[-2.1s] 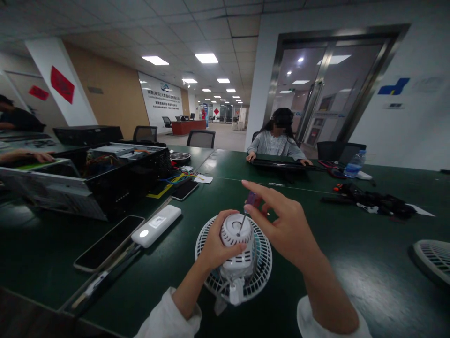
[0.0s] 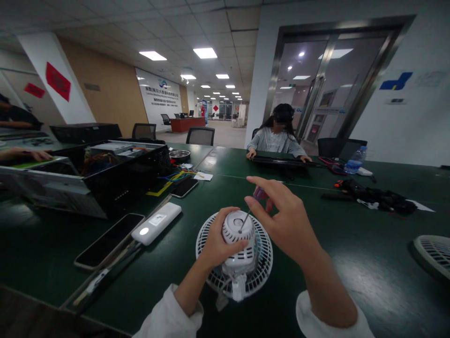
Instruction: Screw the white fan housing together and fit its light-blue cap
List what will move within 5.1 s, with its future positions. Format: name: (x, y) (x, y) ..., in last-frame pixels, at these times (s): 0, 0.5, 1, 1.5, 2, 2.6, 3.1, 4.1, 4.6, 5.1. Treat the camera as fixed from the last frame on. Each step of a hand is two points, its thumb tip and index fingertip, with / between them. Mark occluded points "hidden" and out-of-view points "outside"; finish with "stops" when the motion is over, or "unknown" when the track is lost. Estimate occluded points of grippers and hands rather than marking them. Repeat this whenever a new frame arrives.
purple-handled screwdriver: (253, 203) (254, 207) (252, 202) (249, 202) (252, 203) (250, 203) (257, 200) (277, 212) (279, 217) hidden
light-blue fan cap: hidden (307, 228) (307, 228) (307, 228) (307, 228) (307, 228) (307, 228) (307, 228) (297, 224) hidden
right hand: (250, 197)/(246, 180) (255, 197)/(243, 177) (248, 196)/(245, 180) (249, 196)/(243, 177) (247, 198)/(243, 182) (250, 200)/(242, 179) (252, 194)/(252, 181) (275, 210)/(278, 210) (290, 219)/(293, 216) (252, 209)/(246, 208)

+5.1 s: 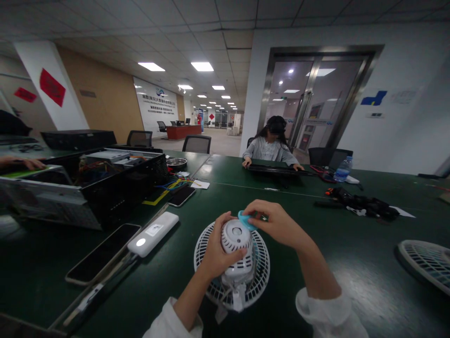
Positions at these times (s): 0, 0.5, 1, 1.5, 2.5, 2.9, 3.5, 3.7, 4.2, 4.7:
light-blue fan cap: hidden (217, 232) (219, 232) (223, 233) (229, 232) (236, 230) (236, 235) (234, 236) hidden (233, 232)
right hand: (250, 218)/(244, 217) (238, 229)/(230, 230) (238, 228)/(230, 229) (238, 233)/(229, 233) (237, 227)/(235, 223) (236, 224)/(234, 209) (241, 234)/(230, 229) (236, 231)/(233, 226) (235, 219)/(233, 212) (239, 235)/(229, 230)

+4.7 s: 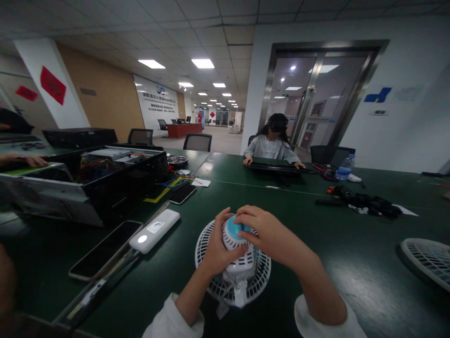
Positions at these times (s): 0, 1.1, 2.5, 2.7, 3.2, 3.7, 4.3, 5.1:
right hand: (240, 232)/(231, 227) (247, 223)/(235, 215) (241, 227)/(235, 225) (236, 221)/(234, 215) (243, 228)/(233, 227) (234, 219)/(230, 198) (243, 228)/(231, 222) (244, 228)/(233, 226)

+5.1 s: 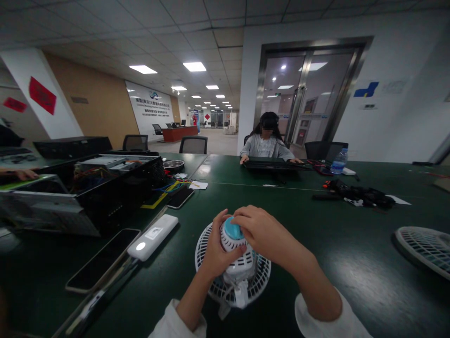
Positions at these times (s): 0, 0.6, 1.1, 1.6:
right hand: (242, 228)/(230, 227) (233, 222)/(232, 219) (240, 227)/(229, 226) (240, 229)/(234, 226)

